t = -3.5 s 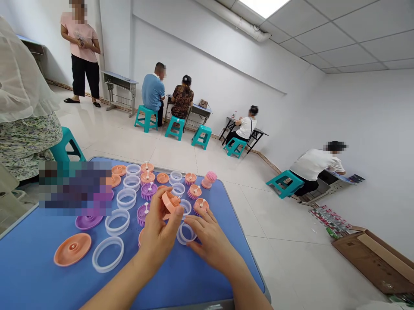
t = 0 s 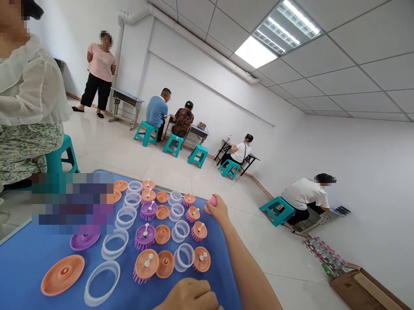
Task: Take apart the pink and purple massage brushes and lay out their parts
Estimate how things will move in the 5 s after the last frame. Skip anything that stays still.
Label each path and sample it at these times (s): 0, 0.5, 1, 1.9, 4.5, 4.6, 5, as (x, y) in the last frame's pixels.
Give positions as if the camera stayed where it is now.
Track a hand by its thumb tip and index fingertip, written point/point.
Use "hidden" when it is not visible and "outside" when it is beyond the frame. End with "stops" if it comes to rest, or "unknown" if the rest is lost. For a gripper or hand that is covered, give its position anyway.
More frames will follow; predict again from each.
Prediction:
pink bristled brush base: (210, 208) (243, 219) (210, 234) (208, 254) hidden (210, 251) (232, 277)
clear brush body with pink cap: (213, 201) (228, 220) (202, 248) (187, 253) (189, 246) (187, 245) (183, 229)
left hand: (226, 303)/outside (219, 287)/(216, 276) (212, 266)/(204, 234) (184, 238)/(189, 238) (183, 234)/(185, 236) (181, 230)/(184, 235) (181, 222)/(182, 220)
right hand: (208, 201)/(211, 195) (231, 213)/(233, 209) (209, 228)/(201, 228) (194, 259)/(198, 238) unknown

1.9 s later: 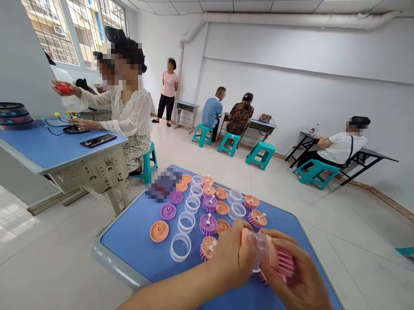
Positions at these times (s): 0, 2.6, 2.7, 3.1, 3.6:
pink bristled brush base: (282, 261) hidden (284, 259) (321, 307) (281, 309)
clear brush body with pink cap: (254, 250) (255, 244) (253, 242) (248, 224) (253, 220)
left hand: (249, 232)/(255, 237) (247, 230)/(249, 233) (245, 224)/(249, 232) (246, 216)/(245, 215) (257, 225)/(250, 213)

